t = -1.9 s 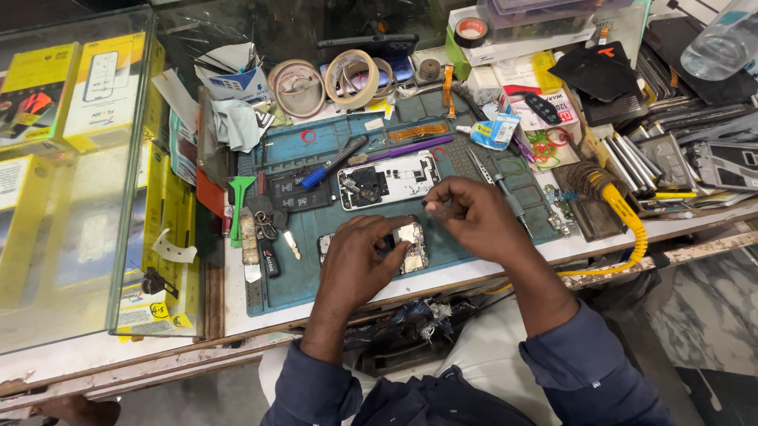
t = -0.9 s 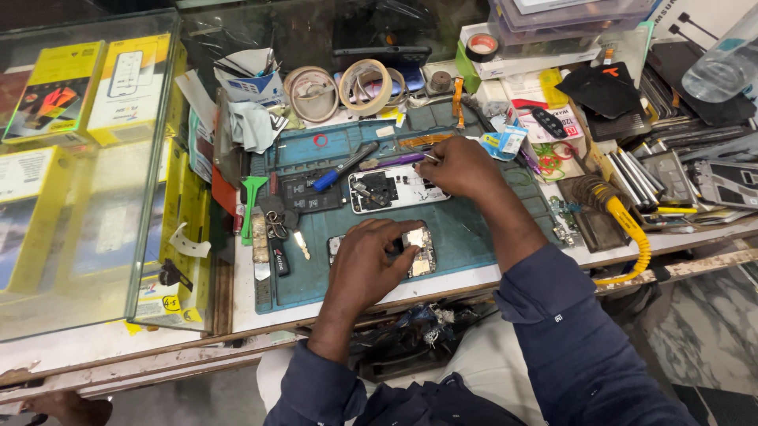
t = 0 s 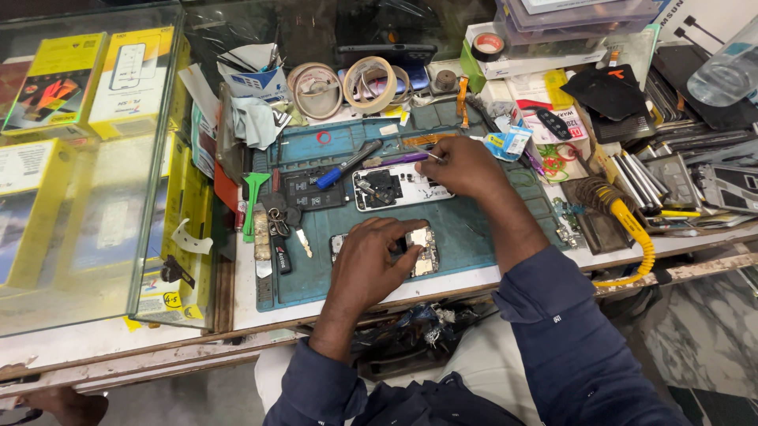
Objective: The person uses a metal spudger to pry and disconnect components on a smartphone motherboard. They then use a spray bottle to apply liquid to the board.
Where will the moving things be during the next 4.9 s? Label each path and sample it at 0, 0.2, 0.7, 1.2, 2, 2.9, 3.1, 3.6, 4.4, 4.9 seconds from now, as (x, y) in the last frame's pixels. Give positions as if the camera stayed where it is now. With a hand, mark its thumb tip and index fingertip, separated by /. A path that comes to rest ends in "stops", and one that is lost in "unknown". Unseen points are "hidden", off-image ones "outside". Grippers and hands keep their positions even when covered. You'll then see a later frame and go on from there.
thin metal spudger: (435, 156) (446, 153) (493, 202) (502, 205) stops
clear plastic spray bottle: (730, 69) (730, 69) (730, 69) (730, 69) (730, 69) (730, 69) (730, 69) outside outside (551, 329)
left hand: (421, 250)/(423, 223) (423, 250)/(424, 223) (411, 240)/(423, 223) (402, 233)/(418, 201) (392, 231)/(401, 189) (424, 285)/(419, 217) (428, 283)/(421, 220) (430, 282)/(421, 222) (421, 284)/(412, 224) (421, 283)/(419, 224)
right hand: (418, 170)/(435, 167) (432, 160)/(444, 155) (496, 210)/(488, 195) (453, 232)/(450, 212) (437, 237)/(431, 222) (438, 233)/(439, 223) (447, 232)/(448, 215) outside (714, 200)/outside (575, 335)/(652, 232)

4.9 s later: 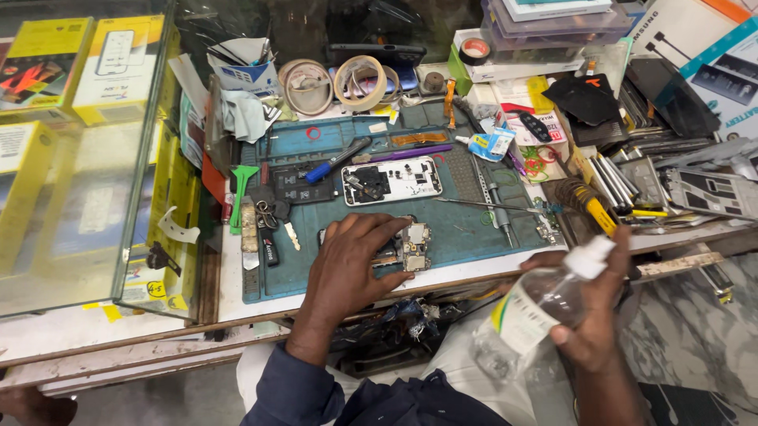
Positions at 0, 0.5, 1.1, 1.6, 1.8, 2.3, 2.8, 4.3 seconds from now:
clear plastic spray bottle: (533, 312) (485, 334) (464, 317) (457, 321) (458, 322) (455, 334) (463, 346) (742, 72)
right hand: (552, 325)/(621, 229) (511, 335)/(522, 235) (437, 320)/(465, 232) (428, 310)/(449, 240) (432, 313)/(455, 232) (424, 327)/(440, 254) (437, 343)/(446, 261) (743, 57)/outside

